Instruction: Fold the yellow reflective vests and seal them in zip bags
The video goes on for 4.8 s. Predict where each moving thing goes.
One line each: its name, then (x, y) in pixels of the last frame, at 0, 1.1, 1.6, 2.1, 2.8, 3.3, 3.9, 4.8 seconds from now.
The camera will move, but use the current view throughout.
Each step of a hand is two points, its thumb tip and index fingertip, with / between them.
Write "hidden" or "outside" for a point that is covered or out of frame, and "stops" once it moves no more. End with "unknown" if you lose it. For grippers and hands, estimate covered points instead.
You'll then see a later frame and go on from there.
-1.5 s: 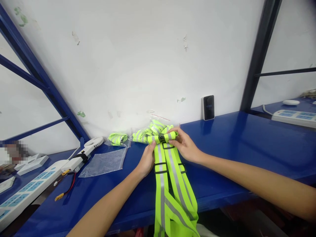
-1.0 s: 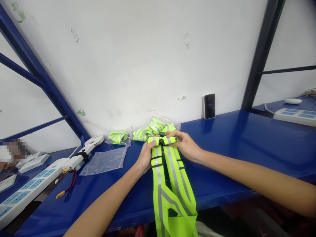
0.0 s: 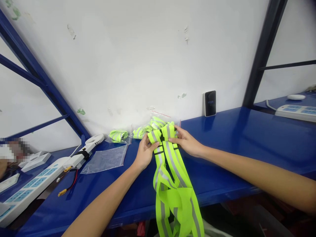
yellow reflective vest: (172, 175) (170, 174) (168, 173) (170, 169) (169, 171) (170, 170) (173, 166) (171, 167)
left hand: (160, 142)/(156, 134) (156, 141)/(153, 139) (155, 140)/(153, 134) (153, 135)/(157, 129) (158, 138)/(158, 132) (160, 138)/(161, 132) (170, 148)/(173, 145) (171, 147)/(172, 140)
right hand: (167, 139)/(164, 127) (167, 136)/(164, 131) (166, 136)/(162, 137) (169, 133)/(165, 132) (166, 140)/(164, 129) (166, 141)/(164, 138) (170, 135)/(166, 129) (168, 143)/(163, 130)

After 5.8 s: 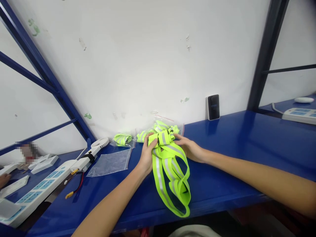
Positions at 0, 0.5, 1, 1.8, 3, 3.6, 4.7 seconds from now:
yellow reflective vest: (168, 161) (168, 159) (167, 156) (165, 158) (171, 147) (172, 143) (172, 153)
left hand: (157, 139)/(153, 135) (164, 142)/(153, 130) (166, 148)/(159, 137) (164, 151)/(163, 141) (171, 151)/(167, 139) (175, 161)/(158, 133) (171, 150)/(172, 153)
right hand: (174, 143)/(167, 134) (168, 154)/(163, 147) (168, 151)/(164, 144) (172, 146)/(165, 141) (173, 151)/(167, 138) (173, 145)/(171, 137) (170, 162)/(170, 147)

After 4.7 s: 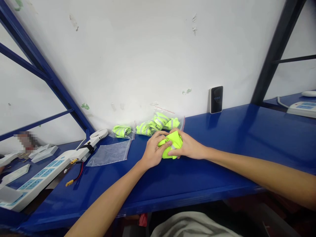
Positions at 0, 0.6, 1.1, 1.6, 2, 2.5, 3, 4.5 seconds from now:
yellow reflective vest: (171, 145) (172, 144) (171, 147) (171, 147) (172, 147) (175, 136) (175, 136) (173, 140)
clear zip bag: (110, 153) (110, 153) (110, 153) (110, 153) (110, 153) (110, 153) (132, 141) (148, 145)
left hand: (170, 142)/(171, 145) (170, 139)/(172, 138) (168, 138)/(167, 145) (171, 141)/(171, 133) (168, 136)/(166, 124) (129, 144)/(129, 132) (140, 150)/(142, 131) (174, 158)/(171, 129)
right hand: (169, 154)/(169, 139) (167, 146)/(167, 140) (167, 150)/(167, 140) (168, 142)/(167, 139) (165, 148)/(170, 141) (173, 134)/(179, 130) (174, 133)/(180, 129) (171, 135)/(170, 132)

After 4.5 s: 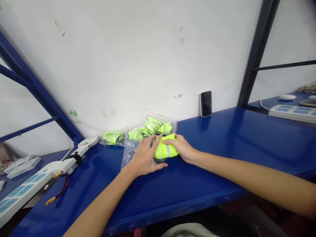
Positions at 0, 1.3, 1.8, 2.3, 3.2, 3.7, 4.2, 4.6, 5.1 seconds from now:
yellow reflective vest: (166, 147) (164, 149) (163, 151) (161, 151) (147, 151) (145, 152) (150, 148) (157, 161) (165, 162)
clear zip bag: (138, 154) (134, 158) (138, 156) (141, 154) (146, 153) (147, 153) (152, 142) (155, 156) (162, 160)
left hand: (167, 165)/(163, 135) (173, 172)/(167, 136) (167, 165)/(160, 138) (161, 161)/(162, 140) (163, 157)/(168, 138) (164, 156)/(172, 139) unknown
right hand: (163, 142)/(162, 138) (161, 147)/(159, 141) (159, 147)/(159, 142) (160, 150)/(160, 145) (161, 154)/(159, 151) (164, 155)/(158, 156) (157, 152)/(156, 138) (167, 133)/(159, 142) (168, 146)/(167, 143)

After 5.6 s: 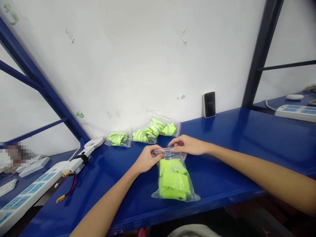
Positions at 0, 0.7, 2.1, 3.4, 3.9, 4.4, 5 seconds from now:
yellow reflective vest: (174, 180) (175, 180) (175, 181) (170, 175) (166, 175) (166, 177) (160, 150)
clear zip bag: (174, 176) (175, 177) (175, 178) (169, 171) (167, 173) (167, 174) (167, 148)
left hand: (165, 155)/(165, 154) (160, 150)/(159, 156) (166, 150)/(164, 154) (155, 150)/(154, 154) (157, 149)/(159, 150) (154, 145)/(159, 141) (151, 143)/(156, 139)
right hand: (171, 151)/(169, 150) (171, 155)/(173, 154) (170, 152)/(172, 153) (174, 148)/(185, 147) (176, 154)/(177, 153) (174, 146)/(176, 152) (178, 139)/(174, 142)

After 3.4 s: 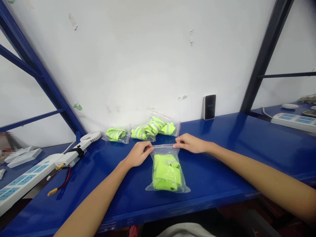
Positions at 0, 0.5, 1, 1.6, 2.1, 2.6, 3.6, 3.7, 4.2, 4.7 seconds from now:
yellow reflective vest: (167, 172) (164, 173) (163, 175) (160, 148) (151, 155) (147, 153) (146, 154) (145, 154) (146, 153) (148, 153)
clear zip bag: (167, 169) (164, 170) (165, 172) (167, 146) (160, 154) (155, 154) stops
left hand: (154, 147)/(152, 151) (156, 146)/(158, 148) (153, 142)/(158, 139) (151, 139)/(156, 137) (156, 149)/(163, 149) (166, 148)/(162, 153) (164, 147)/(159, 156) (163, 147)/(159, 156) (168, 149)/(161, 159) (166, 149)/(162, 158)
right hand: (173, 146)/(184, 146) (175, 152)/(176, 151) (173, 145)/(175, 151) (178, 137)/(174, 140) (170, 151)/(174, 152) (165, 153)/(170, 156) (163, 152)/(166, 158) (163, 149)/(167, 157) stops

